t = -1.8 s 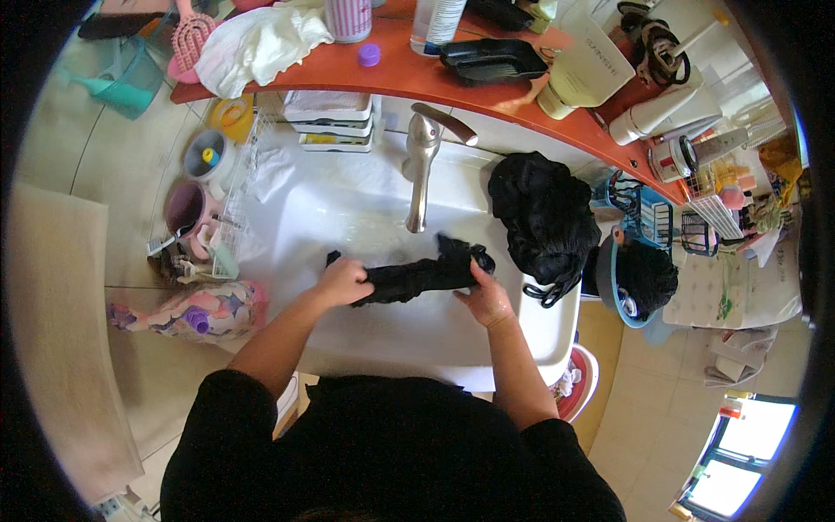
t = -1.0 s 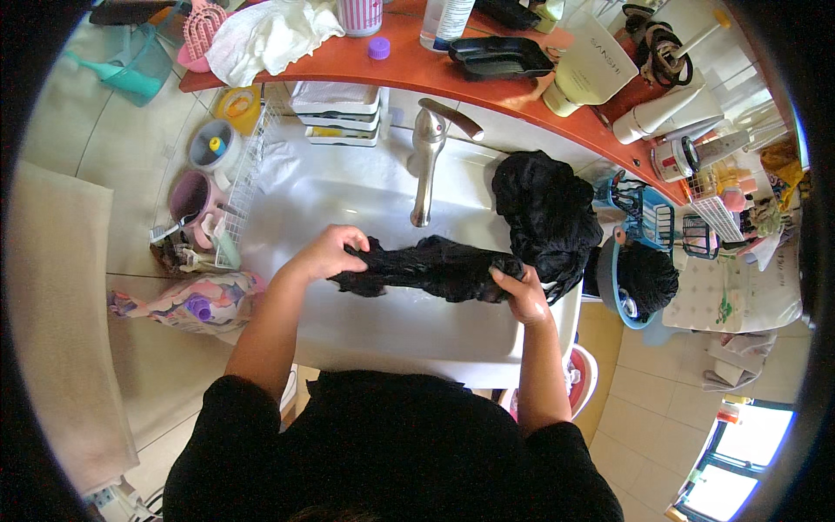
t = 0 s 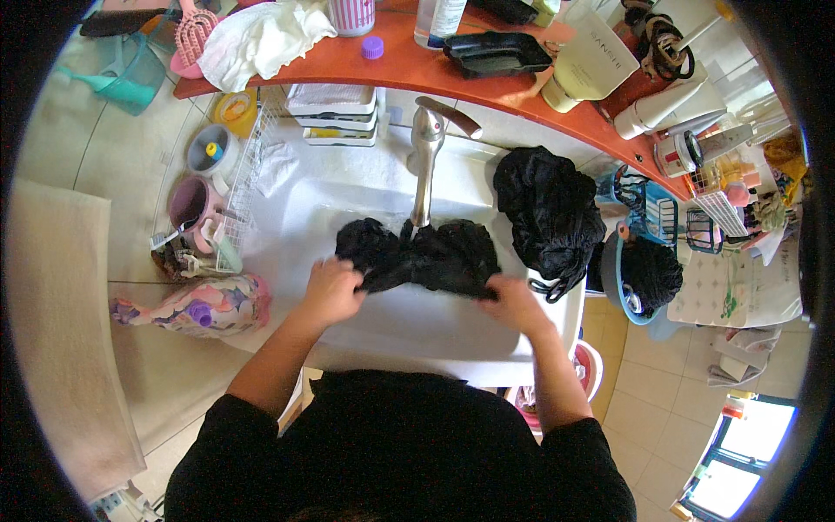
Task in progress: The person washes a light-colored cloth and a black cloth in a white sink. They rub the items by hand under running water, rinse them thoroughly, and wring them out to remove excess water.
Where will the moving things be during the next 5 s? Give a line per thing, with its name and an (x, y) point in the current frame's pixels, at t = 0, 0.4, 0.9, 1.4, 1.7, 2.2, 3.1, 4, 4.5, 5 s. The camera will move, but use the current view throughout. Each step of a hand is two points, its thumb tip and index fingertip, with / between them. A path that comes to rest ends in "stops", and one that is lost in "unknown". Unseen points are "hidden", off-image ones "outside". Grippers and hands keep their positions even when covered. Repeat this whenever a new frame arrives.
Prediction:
wet black cloth: (420, 258) (436, 264) (411, 286) (615, 200) (416, 215) (412, 262) (438, 254) (448, 255) (433, 257) (433, 268)
left hand: (360, 297)/(353, 288) (345, 270)/(326, 272) (432, 330)/(433, 301) (626, 308)/(653, 249) (345, 187)/(337, 154) (368, 261)/(355, 234) (457, 283)/(446, 284) (470, 310)/(473, 296) (382, 256)/(372, 243) (424, 275)/(422, 271)
right hand: (484, 304)/(494, 292) (546, 288)/(551, 286) (419, 339)/(425, 326) (474, 296)/(477, 253) (505, 274)/(516, 250) (463, 283)/(483, 255) (455, 249)/(439, 248) (479, 268)/(459, 264) (487, 255)/(482, 251) (472, 275)/(468, 283)

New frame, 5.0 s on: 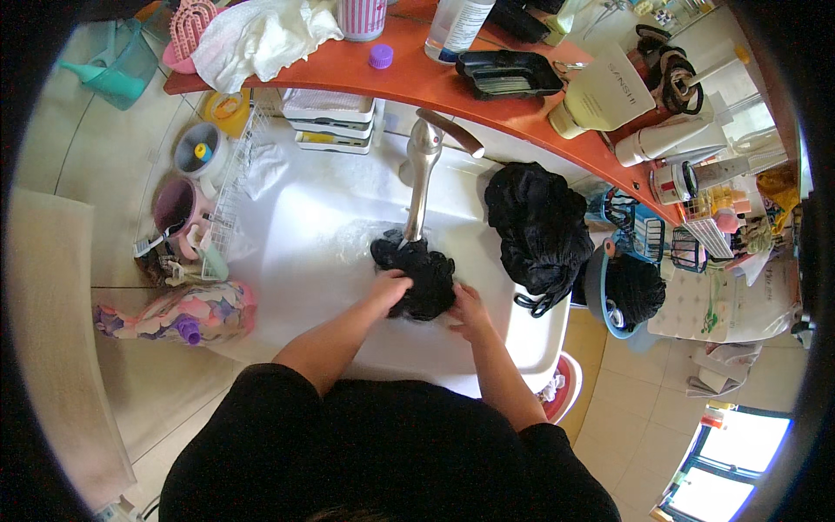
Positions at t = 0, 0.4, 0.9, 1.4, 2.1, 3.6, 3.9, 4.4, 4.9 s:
wet black cloth: (420, 278) (442, 276) (404, 265) (434, 269) (389, 272) (429, 267) (439, 282) (404, 275) (440, 290)
left hand: (410, 285)/(409, 281) (460, 321)/(444, 314) (387, 297)/(383, 269) (445, 319)/(449, 305) (375, 271)/(363, 240) (448, 307)/(447, 294) (479, 323)/(466, 317) (388, 272)/(362, 239) (485, 337)/(471, 324)
right hand: (459, 287)/(454, 294) (425, 276)/(432, 261) (447, 305)/(443, 299) (472, 261)/(438, 263) (451, 288)/(454, 288) (465, 260)/(444, 259) (457, 271)/(433, 266) (461, 288)/(465, 283) (461, 270)/(437, 262)

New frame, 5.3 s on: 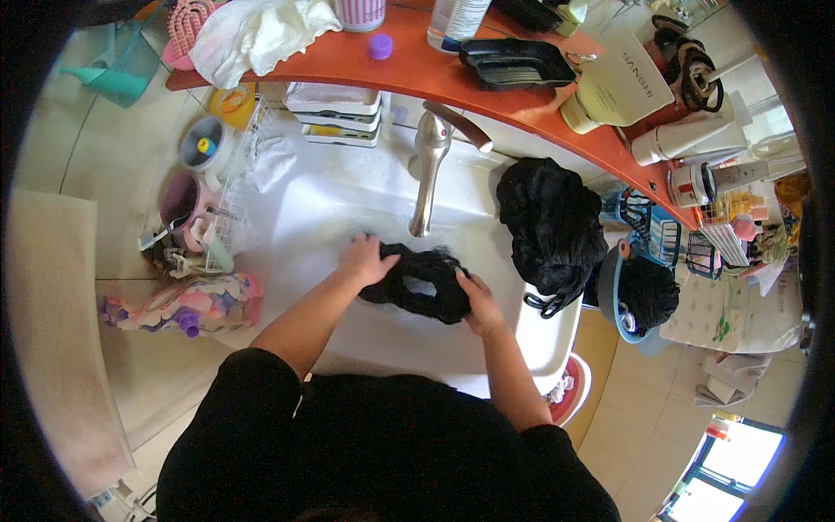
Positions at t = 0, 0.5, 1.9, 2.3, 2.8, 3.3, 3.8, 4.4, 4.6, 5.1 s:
wet black cloth: (420, 281) (432, 266) (446, 281) (417, 272) (448, 286) (436, 283) (403, 267) (445, 282) (425, 280) (426, 267)
left hand: (402, 258)/(379, 245) (440, 301)/(437, 286) (469, 314)/(454, 309) (382, 258)/(382, 249) (469, 317)/(466, 295) (406, 263)/(401, 257) (390, 286)/(389, 270) (427, 252)/(448, 257) (392, 252)/(395, 237) (380, 257)/(371, 225)
right hand: (464, 275)/(456, 269) (472, 261)/(451, 261) (453, 272)/(436, 270) (473, 277)/(483, 270) (471, 259)/(442, 258) (458, 267)/(446, 269) (459, 290)/(474, 272) (478, 281)/(458, 265) (480, 272)/(469, 259) (489, 273)/(508, 251)

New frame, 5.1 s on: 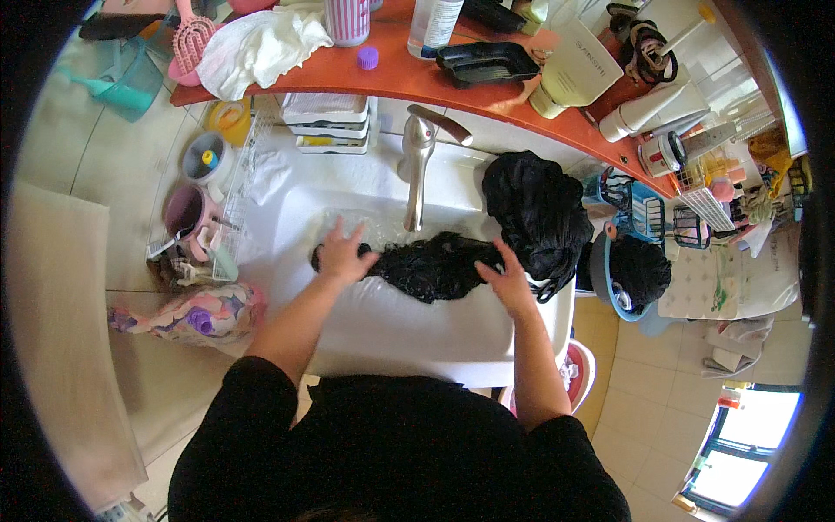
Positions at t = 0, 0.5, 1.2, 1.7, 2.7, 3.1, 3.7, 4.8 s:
wet black cloth: (420, 266) (449, 271) (410, 272) (396, 270) (438, 269) (476, 285) (452, 318) (439, 307)
left hand: (376, 262)/(364, 232) (466, 296)/(462, 294) (370, 267)/(373, 249) (414, 284)/(415, 284) (402, 247)/(425, 244) (452, 260)/(472, 258) (446, 327)/(442, 308) (432, 288)/(445, 294)
right hand: (482, 264)/(497, 242) (480, 271)/(454, 273) (472, 280)/(482, 267) (440, 320)/(455, 267) (467, 256)/(453, 245) (511, 258)/(466, 239) (434, 288)/(425, 295) (470, 293)/(436, 266)

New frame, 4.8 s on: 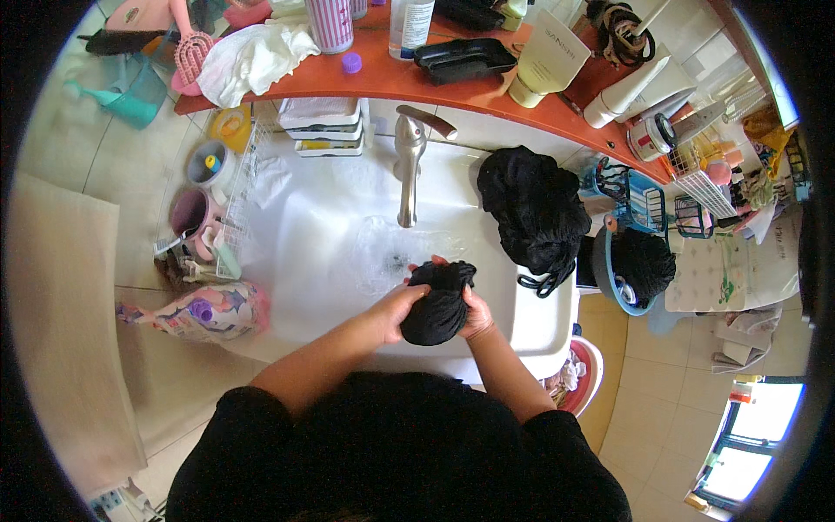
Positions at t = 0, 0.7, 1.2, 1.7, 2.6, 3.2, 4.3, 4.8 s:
wet black cloth: (437, 303) (453, 287) (464, 302) (441, 296) (460, 247) (484, 278) (479, 286) (468, 288)
left hand: (430, 284)/(444, 290) (436, 258)/(442, 261) (474, 315)/(469, 308) (436, 307)/(433, 282) (427, 209)/(436, 217) (393, 203)/(407, 210) (419, 227)/(429, 239) (403, 215)/(412, 216)
right hand: (466, 287)/(433, 262) (465, 269)/(461, 262) (441, 271)/(429, 276) (430, 283)/(426, 279) (484, 238)/(477, 230) (514, 275)/(504, 268) (509, 282)/(504, 269) (492, 277)/(490, 270)

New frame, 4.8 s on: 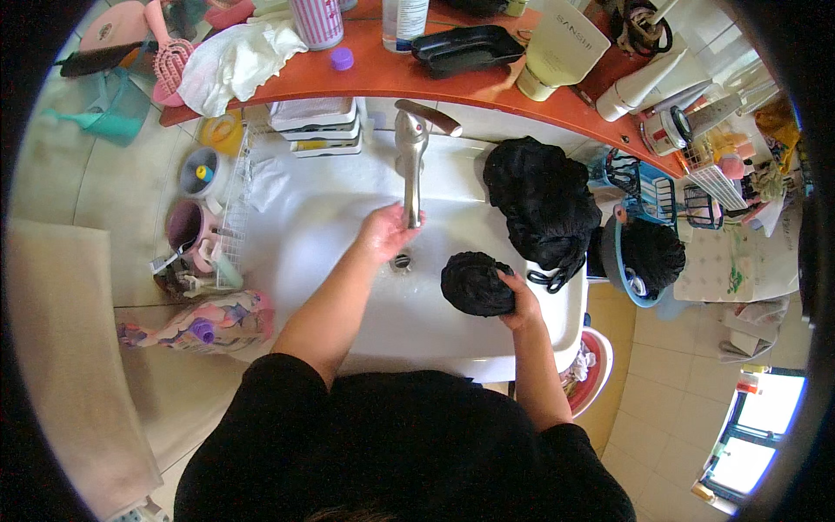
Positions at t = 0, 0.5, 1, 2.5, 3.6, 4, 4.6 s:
wet black cloth: (476, 284) (400, 238) (438, 262) (409, 257) (419, 272) (402, 272) (418, 269)
left hand: (407, 212)/(417, 212) (380, 231)/(388, 225) (455, 278)/(442, 261) (397, 245)/(385, 240) (403, 284)/(407, 274) (381, 260)/(374, 245) (312, 210)/(310, 175)
right hand: (501, 273)/(499, 266) (414, 225)/(417, 208) (435, 226)/(409, 234) (423, 235)/(407, 236) (473, 294)/(466, 295) (501, 302)/(494, 300) (524, 321)/(520, 319)

